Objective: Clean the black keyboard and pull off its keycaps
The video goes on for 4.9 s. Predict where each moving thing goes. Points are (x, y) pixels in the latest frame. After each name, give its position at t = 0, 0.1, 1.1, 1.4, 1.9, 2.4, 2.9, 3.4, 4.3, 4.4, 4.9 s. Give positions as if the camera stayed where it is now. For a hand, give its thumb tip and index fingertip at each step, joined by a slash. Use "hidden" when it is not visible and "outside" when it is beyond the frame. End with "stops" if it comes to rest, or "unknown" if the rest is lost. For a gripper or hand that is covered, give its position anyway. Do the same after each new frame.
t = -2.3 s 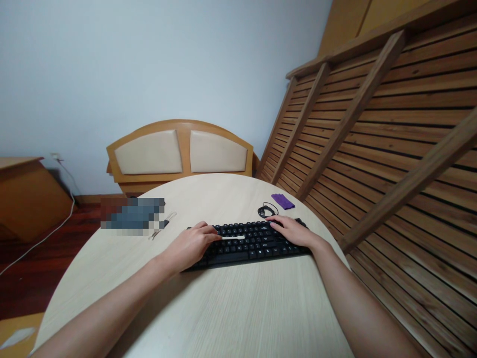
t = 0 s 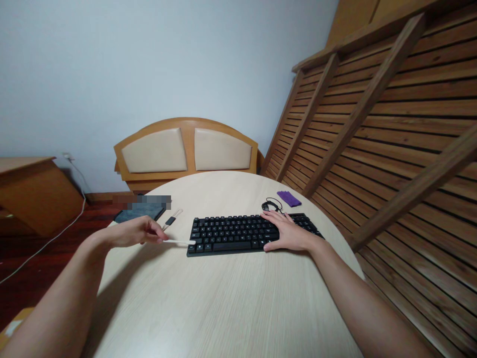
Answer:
white toothbrush: (168, 241) (172, 242) (173, 245) (180, 244) (195, 242) (215, 241) (230, 242) (236, 242) (262, 241) (261, 242) (240, 243)
left hand: (166, 243)/(165, 248) (168, 244)/(167, 250) (169, 245)/(170, 250) (177, 247)/(177, 250) (192, 243)/(193, 249) (210, 242)/(215, 246) (224, 243)/(227, 245) (222, 247)/(237, 242) (252, 246)/(260, 241) (251, 248)/(259, 243) (225, 251)/(239, 243)

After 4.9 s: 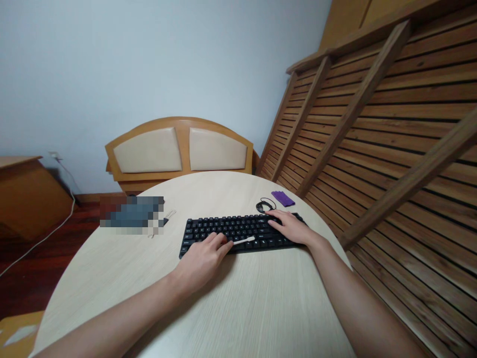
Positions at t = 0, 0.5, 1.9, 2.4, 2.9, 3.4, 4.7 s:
white toothbrush: (234, 244) (236, 247) (206, 238) (199, 238) (192, 236) (176, 240) (182, 250)
left hand: (219, 252)/(233, 243) (217, 264)/(236, 249) (199, 241)/(211, 238) (192, 239)/(204, 239) (188, 237)/(196, 237) (170, 242)/(169, 251) (177, 251)/(179, 260)

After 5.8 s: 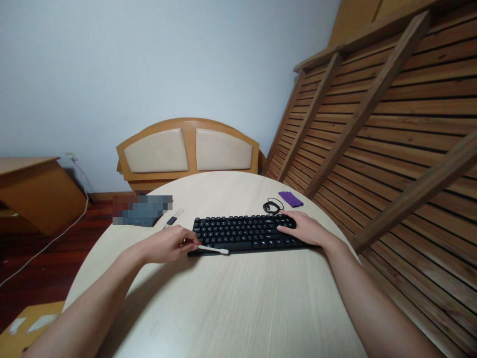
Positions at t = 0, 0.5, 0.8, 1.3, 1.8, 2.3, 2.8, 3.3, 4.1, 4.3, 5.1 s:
black keyboard: (255, 234) (236, 236) (229, 241) (229, 240) (229, 241) (229, 241) (230, 238) stops
white toothbrush: (202, 247) (221, 251) (239, 253) (245, 228) (285, 213) (290, 224) (293, 234) (291, 232) (295, 233) (298, 237) (294, 223)
left hand: (200, 246)/(200, 253) (216, 251)/(221, 254) (234, 254)/(238, 254) (234, 249)/(244, 231) (230, 253)/(231, 229) (231, 253)/(230, 230) (232, 249)/(232, 229) (232, 248)/(232, 227) stops
right hand: (278, 227)/(278, 213) (266, 228)/(265, 213) (262, 223)/(259, 216) (240, 226)/(241, 238) (283, 210)/(276, 213) (287, 223)/(279, 222) (292, 236)/(294, 243) (291, 233)/(287, 238) (297, 234)/(295, 242) (302, 239)/(302, 249) (290, 222)/(284, 221)

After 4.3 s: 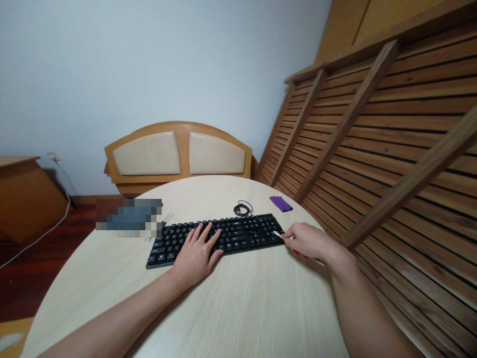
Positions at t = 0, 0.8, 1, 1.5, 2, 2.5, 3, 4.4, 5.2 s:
white toothbrush: (286, 241) (283, 227) (285, 231) (301, 251) (284, 237) (280, 234) (283, 234) (267, 235) (268, 240)
right hand: (290, 242)/(290, 253) (279, 226)/(274, 225) (281, 232)/(279, 236) (291, 249)/(292, 256) (281, 239)/(276, 242) (274, 232)/(276, 237) (277, 233)/(279, 238) (263, 234)/(264, 238) (266, 238)/(267, 245)

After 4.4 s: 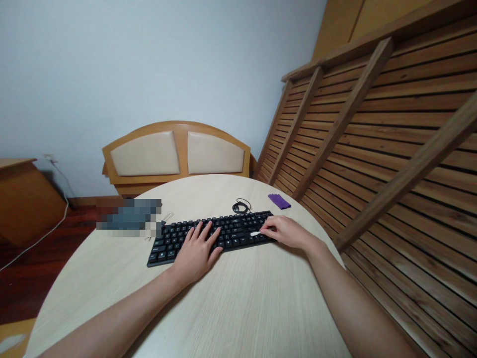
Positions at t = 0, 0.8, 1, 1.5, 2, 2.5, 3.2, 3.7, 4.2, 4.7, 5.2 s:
white toothbrush: (266, 232) (267, 237) (267, 238) (270, 233) (272, 235) (280, 225) (281, 224) (296, 222) (281, 220) (277, 216) (292, 216)
right hand: (262, 231)/(263, 235) (265, 235)/(266, 242) (267, 235)/(267, 242) (269, 231)/(269, 238) (271, 235)/(271, 241) (274, 224)/(274, 228) (273, 224)/(274, 227) (286, 221)/(285, 224) (276, 220)/(270, 221) (274, 217)/(267, 217) (284, 215)/(278, 214)

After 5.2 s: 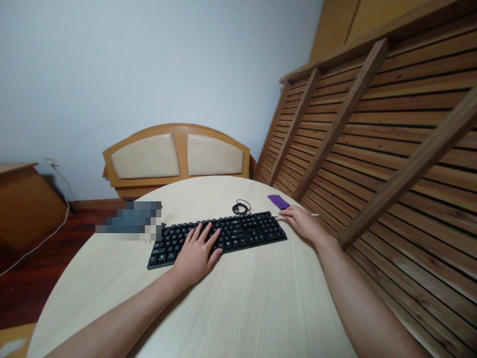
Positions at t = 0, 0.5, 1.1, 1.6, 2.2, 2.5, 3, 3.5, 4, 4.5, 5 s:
white toothbrush: (291, 217) (279, 216) (279, 218) (296, 219) (282, 220) (283, 221) (283, 226) (292, 240) (282, 229) (294, 224) (287, 225)
right hand: (283, 216)/(278, 215) (274, 217)/(267, 217) (274, 220)/(267, 220) (284, 217)/(279, 217) (279, 219)/(269, 216) (280, 220)/(271, 216) (283, 226)/(275, 227) (293, 240)/(289, 240) (278, 230)/(273, 231) (287, 226)/(284, 227) (280, 227)/(276, 228)

